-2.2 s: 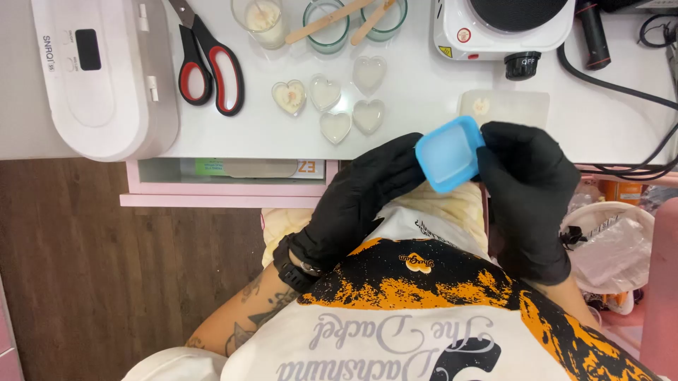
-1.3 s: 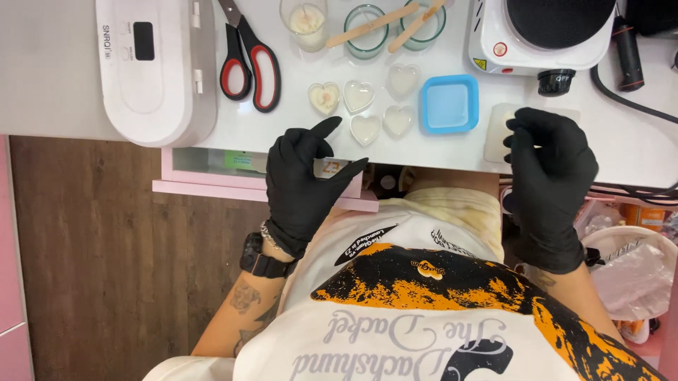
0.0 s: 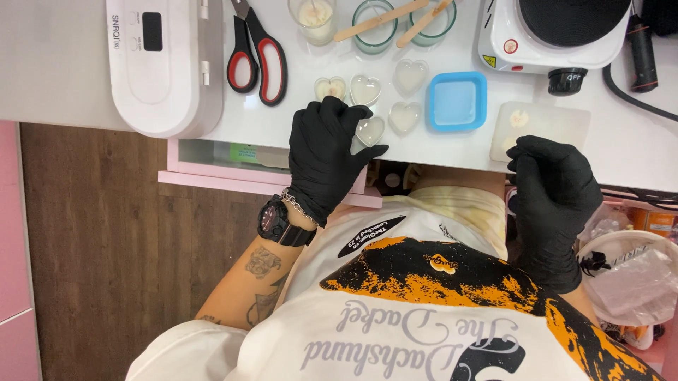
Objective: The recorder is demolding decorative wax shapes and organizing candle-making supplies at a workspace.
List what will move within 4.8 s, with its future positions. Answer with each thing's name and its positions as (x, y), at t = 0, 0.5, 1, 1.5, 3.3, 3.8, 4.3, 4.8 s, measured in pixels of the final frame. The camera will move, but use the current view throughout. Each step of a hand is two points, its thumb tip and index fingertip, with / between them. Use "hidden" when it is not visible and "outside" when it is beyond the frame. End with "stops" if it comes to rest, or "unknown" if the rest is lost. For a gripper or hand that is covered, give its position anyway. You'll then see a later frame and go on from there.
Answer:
left hand: (384, 148)/(366, 111) (384, 147)/(368, 104) (335, 142)/(331, 132) (334, 145)/(321, 165) (340, 147)/(328, 162) (339, 146)/(331, 157) (340, 150)/(329, 164) (339, 147)/(326, 166)
right hand: (523, 159)/(528, 143) (523, 161)/(529, 147) (592, 147)/(592, 142) (643, 143)/(610, 155) unknown

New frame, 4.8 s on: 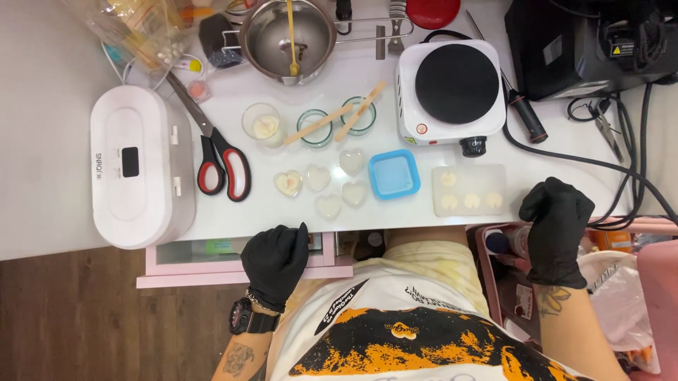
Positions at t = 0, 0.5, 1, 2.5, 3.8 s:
tall glass with white candle: (263, 125) (263, 125) (263, 125) (246, 123) (462, 61)
left hand: (302, 228)/(293, 246) (303, 226)/(293, 244) (303, 227)/(293, 244) (258, 141)/(227, 92) (479, 82)/(491, 38)
right hand: (554, 184)/(535, 205) (547, 179)/(532, 196) (548, 179)/(533, 195) (546, 179)/(527, 200) (532, 185)/(522, 181)

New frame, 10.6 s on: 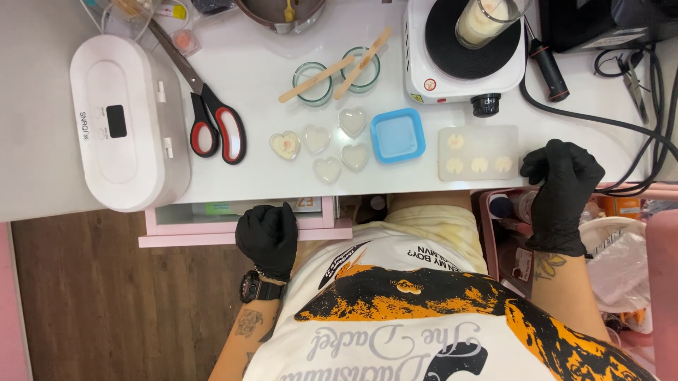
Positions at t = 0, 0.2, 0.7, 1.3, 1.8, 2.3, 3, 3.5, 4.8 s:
left hand: (286, 205)/(279, 213) (286, 205)/(278, 213) (286, 206)/(279, 214) (285, 205)/(278, 213) (285, 205)/(278, 212) (283, 203)/(277, 213) (290, 206)/(287, 216) (407, 165)/(407, 147) (459, 187)/(479, 119)
right hand: (553, 144)/(532, 163) (553, 144)/(532, 163) (553, 144)/(531, 163) (552, 143)/(530, 163) (552, 143)/(532, 163) (547, 152)/(533, 161) (481, 187)/(516, 120) (505, 152)/(520, 126) (532, 149)/(526, 137)

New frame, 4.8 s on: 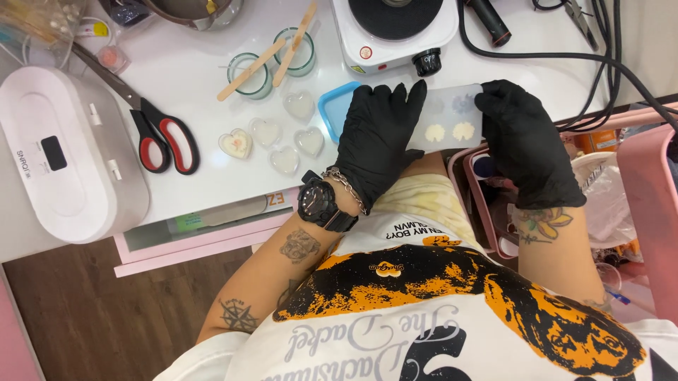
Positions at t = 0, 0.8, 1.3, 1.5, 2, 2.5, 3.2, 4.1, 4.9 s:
translucent flower mold with wax shapes: (440, 119) (420, 84) (407, 87) (405, 90) (434, 129) (463, 142) (472, 119) (456, 115) (451, 108)
steel melting pot with yellow spoon: (193, 7) (193, 7) (193, 7) (193, 7) (193, 7) (193, 7) (193, 7) (193, 7) outside
left hand: (420, 157)/(420, 83) (359, 108)/(360, 72) (365, 111)/(377, 82) (364, 112)/(374, 89) (431, 154)/(414, 123) (449, 172)/(429, 131) (320, 208)/(316, 160) (120, 18)/outside outside
right hand: (485, 103)/(478, 92) (486, 103)/(488, 62) (468, 99)/(472, 47) (468, 99)/(468, 48) (461, 150)/(464, 108) (501, 158)/(494, 124) (509, 120)/(499, 97) (505, 103)/(502, 85) (499, 100)/(497, 83)

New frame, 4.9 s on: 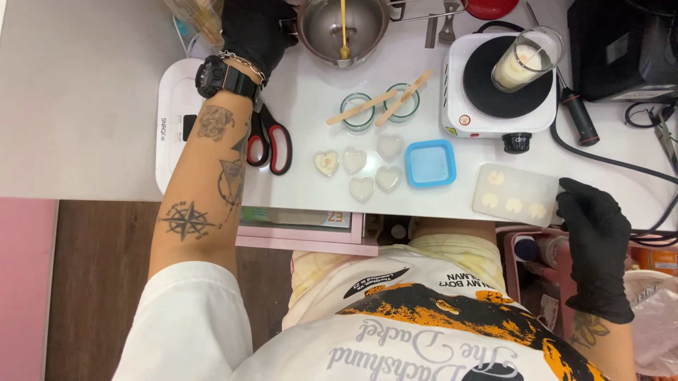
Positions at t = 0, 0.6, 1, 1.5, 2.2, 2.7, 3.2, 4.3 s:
translucent flower mold with wax shapes: (516, 195) (513, 195) (514, 196) (513, 197) (513, 200) (523, 200) (534, 209) (534, 209)
steel melting pot with yellow spoon: (342, 23) (336, 40) (325, 52) (315, 61) (311, 70) (324, 82) stops
small dark bottle with white label: hidden hidden hidden hidden (400, 7) (400, 7) outside (464, 165)
left hand: (289, 23)/(290, 14) (293, 60)/(289, 37) (281, 81)/(270, 59) (268, 105)/(259, 84) (259, 94)/(252, 65) unknown
right hand: (564, 202)/(565, 187) (564, 201)/(565, 186) (565, 200)/(566, 187) (566, 199)/(566, 187) (563, 205)/(565, 191) (571, 203)/(572, 189) (594, 207)/(596, 188) (430, 163)/(446, 152)

